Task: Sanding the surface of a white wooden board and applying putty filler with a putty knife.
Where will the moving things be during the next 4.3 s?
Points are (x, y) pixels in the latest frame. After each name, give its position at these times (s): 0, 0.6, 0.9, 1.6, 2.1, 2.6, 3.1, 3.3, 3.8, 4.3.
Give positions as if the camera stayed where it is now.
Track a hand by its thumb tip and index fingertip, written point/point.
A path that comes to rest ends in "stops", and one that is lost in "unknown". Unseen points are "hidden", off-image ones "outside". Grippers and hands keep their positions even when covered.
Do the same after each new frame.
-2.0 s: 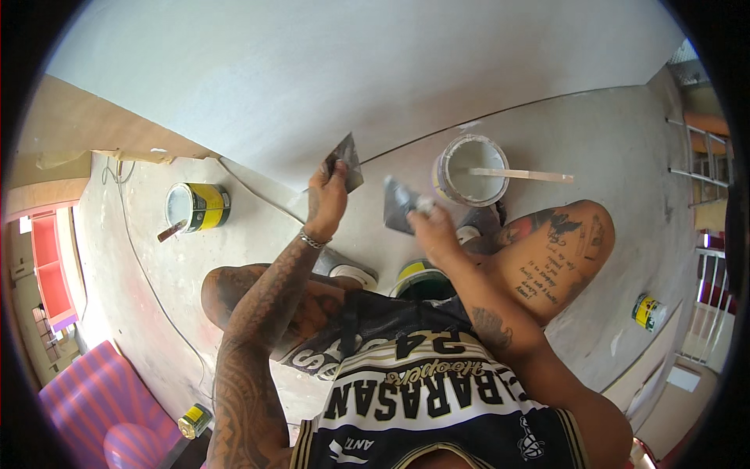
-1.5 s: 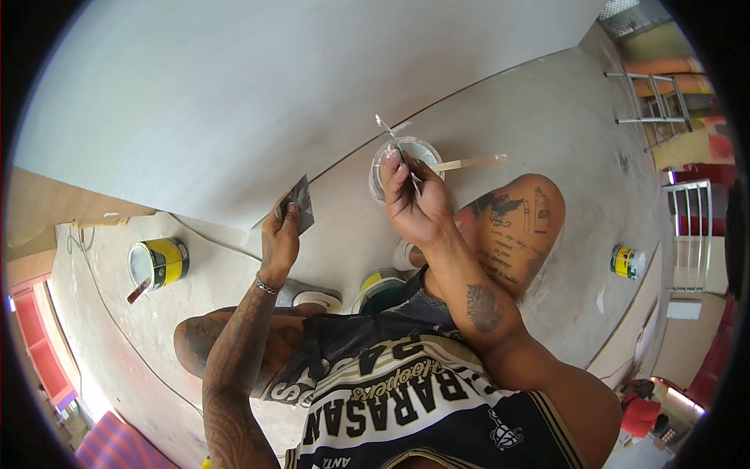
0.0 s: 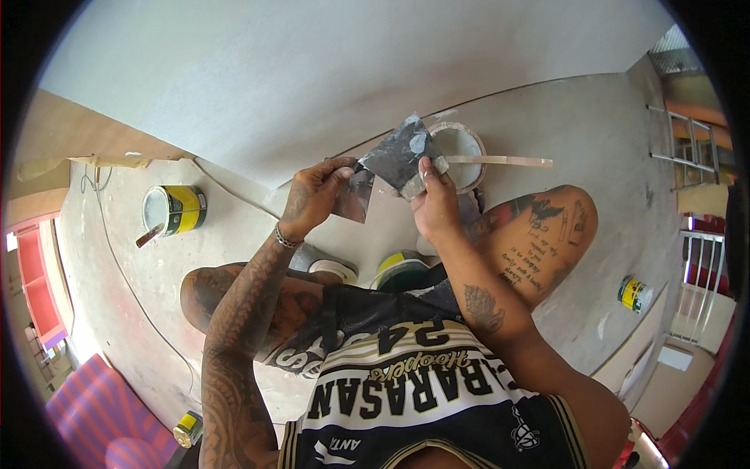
metal putty blade: (352, 193) (342, 162) (364, 157) (341, 161) (381, 182) (376, 146) (393, 148) (380, 169) (306, 147) (327, 160)
dark metal putty blade: (402, 156) (423, 165) (370, 198) (428, 149) (396, 172) (398, 157) (417, 160) (408, 183) (415, 141) (438, 120)
left hand: (351, 172)/(352, 166) (316, 150)/(330, 146) (339, 160)/(328, 135) (339, 177)/(338, 169) (384, 195)/(379, 174) (378, 174)/(384, 144) (385, 172)/(391, 145) (373, 171)/(373, 146) (305, 161)/(297, 143) (315, 156)/(323, 147)
right hand: (428, 158)/(414, 154) (439, 164)/(455, 150) (382, 190)/(373, 179) (433, 155)/(435, 150) (391, 186)/(394, 164) (396, 171)/(369, 124) (412, 177)/(394, 143) (409, 192)/(391, 162) (425, 136)/(416, 145) (447, 121)/(445, 117)

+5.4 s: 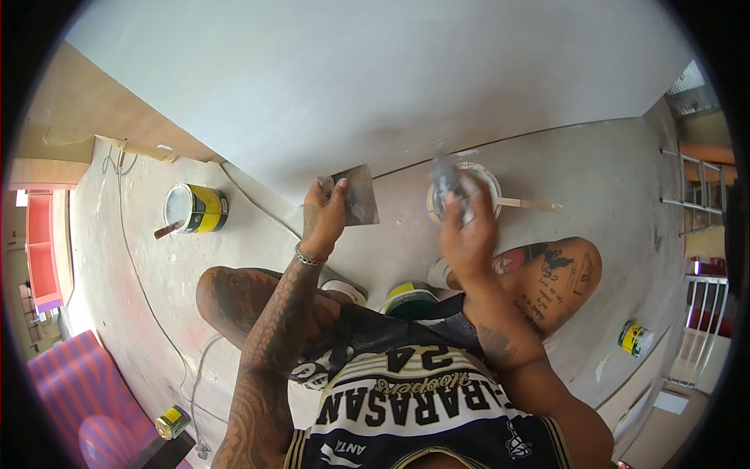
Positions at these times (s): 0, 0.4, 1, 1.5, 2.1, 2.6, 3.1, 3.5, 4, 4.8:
metal putty blade: (353, 196) (339, 169) (423, 199) (444, 199) (463, 206) (426, 142) (386, 192) (290, 203) (226, 204) (182, 191)
dark metal putty blade: (449, 184) (445, 234) (483, 230) (574, 257) (527, 260) (488, 235) (479, 166) (329, 214) (301, 200) (264, 11)
wooden stir stick: (524, 204) (524, 204) (506, 198) (595, 194) (563, 206) (509, 222) (509, 222) (509, 222) hidden hidden
left hand: (346, 182)/(344, 187) (307, 148)/(313, 172) (425, 185)/(412, 196) (442, 181)/(440, 188) (460, 187)/(463, 196) (411, 152)/(415, 137) (358, 210)/(370, 200) (268, 195)/(288, 188) (194, 205)/(203, 199) (164, 204)/(169, 194)
right hand: (449, 200)/(453, 172) (454, 218)/(451, 209) (494, 194)/(497, 196) (598, 188)/(594, 187) (560, 202)/(559, 197) (502, 227)/(493, 220) (506, 156)/(479, 141) (357, 243)/(313, 234) (340, 195)/(294, 197) (290, 38)/(262, 4)

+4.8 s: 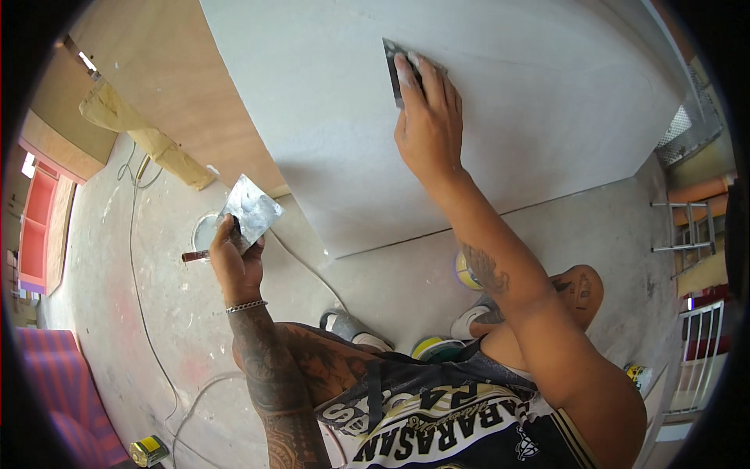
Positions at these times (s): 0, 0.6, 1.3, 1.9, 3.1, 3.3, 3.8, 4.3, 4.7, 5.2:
metal putty blade: (251, 211) (261, 203) (265, 203) (267, 200) (273, 199) (281, 195) (277, 199) (280, 199) (280, 200) (302, 202)
dark metal putty blade: (400, 70) (398, 54) (356, 84) (361, 40) (381, 51) (340, 67) (410, 68) (420, 68) (387, 100) (377, 128)
left hand: (228, 218)/(235, 210) (240, 207)/(248, 202) (243, 207)/(248, 203) (246, 204)/(253, 200) (251, 204)/(258, 200) (258, 198)/(264, 195) (256, 201)/(262, 200) (258, 199)/(264, 196) (258, 201)/(263, 198) (280, 202)/(285, 199)
right hand: (412, 102)/(403, 64) (406, 79)/(395, 45) (376, 92)/(358, 58) (373, 64)/(359, 26) (389, 76)/(381, 36) (354, 87)/(343, 50) (419, 93)/(411, 50) (432, 91)/(422, 53) (408, 112)/(390, 80) (395, 138)/(376, 108)

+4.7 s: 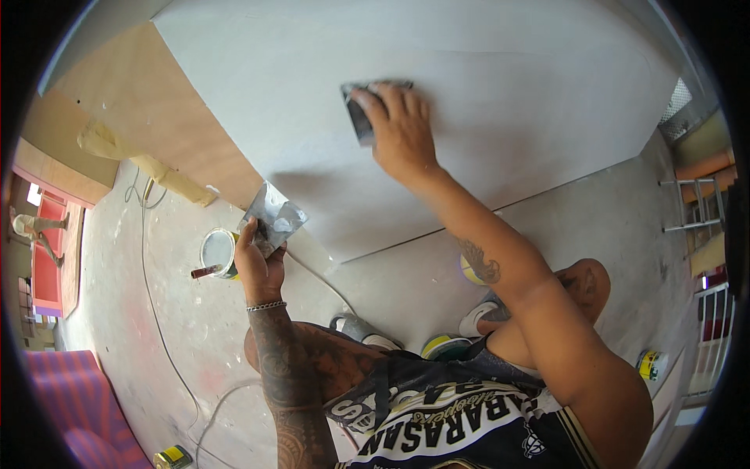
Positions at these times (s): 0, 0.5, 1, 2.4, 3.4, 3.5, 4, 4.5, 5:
metal putty blade: (274, 218) (295, 218) (305, 214) (273, 219) (282, 216) stops
dark metal putty blade: (366, 110) (358, 140) (393, 112) (393, 105) (347, 142) (398, 125) (430, 92) (402, 83) (415, 73)
left hand: (253, 221)/(258, 217) (274, 221)/(279, 216) (286, 214)/(289, 208) (251, 224)/(256, 218) (258, 219)/(265, 214) stops
right hand: (389, 119)/(365, 91) (379, 147)/(355, 120) (407, 134)/(388, 94) (404, 128)/(391, 90) (365, 151)/(355, 116) (410, 142)/(394, 113) (450, 106)/(429, 76) (391, 104)/(419, 70) (398, 89)/(436, 62)

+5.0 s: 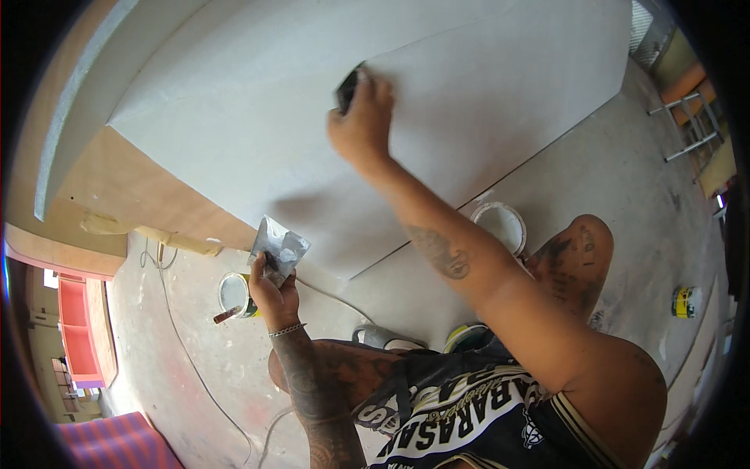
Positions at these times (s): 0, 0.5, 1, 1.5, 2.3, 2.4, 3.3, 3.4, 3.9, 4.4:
metal putty blade: (279, 250) (277, 250) (323, 247) (361, 238) (315, 238) (290, 241) (250, 266) (267, 268) (353, 242) (336, 247)
dark metal putty blade: (349, 88) (373, 87) (360, 241) (415, 175) (394, 87) (340, 111) (280, 218) (294, 221) (387, 245) (351, 123)
left hand: (258, 256)/(263, 251) (258, 257)/(263, 252) (300, 251)/(308, 243) (347, 253)/(363, 233) (312, 255)/(307, 238) (285, 260)/(280, 247) (239, 278)/(241, 269) (253, 275)/(255, 268) (341, 267)/(346, 250) (314, 262)/(316, 242)
right hand: (339, 108)/(365, 71) (359, 107)/(379, 71) (375, 257)/(345, 240) (434, 167)/(422, 162) (391, 113)/(395, 77) (347, 135)/(347, 96) (300, 225)/(276, 200) (311, 236)/(287, 211) (395, 228)/(380, 223) (350, 149)/(360, 109)

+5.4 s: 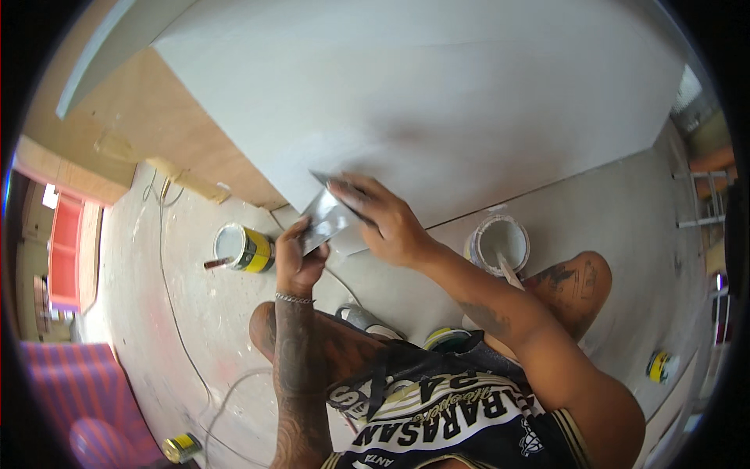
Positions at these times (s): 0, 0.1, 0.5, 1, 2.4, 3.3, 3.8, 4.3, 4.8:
metal putty blade: (325, 219) (336, 219) (414, 196) (503, 127) (491, 134) (310, 243) (201, 205) (212, 197) (211, 199)
dark metal putty blade: (346, 200) (366, 220) (451, 259) (502, 189) (510, 203) (319, 322) (380, 250) (352, 198) (404, 206)
green and yellow paint can: (448, 339) (448, 339) (448, 339) (448, 339) (443, 351) (382, 379) stops
left hand: (304, 219)/(312, 216) (314, 217)/(324, 213) (390, 195)/(400, 193) (284, 365)/(289, 357) (353, 362)/(355, 361) (198, 287)/(217, 276) (179, 220)/(189, 211) (199, 209)/(212, 205) (198, 207)/(207, 214)
right hand: (371, 217)/(340, 188) (392, 238)/(358, 218) (443, 221)/(431, 241) (507, 148)/(499, 162) (487, 169)/(486, 194) (314, 267)/(308, 280) (398, 248)/(394, 242) (359, 198)/(367, 192) (416, 207)/(420, 203)

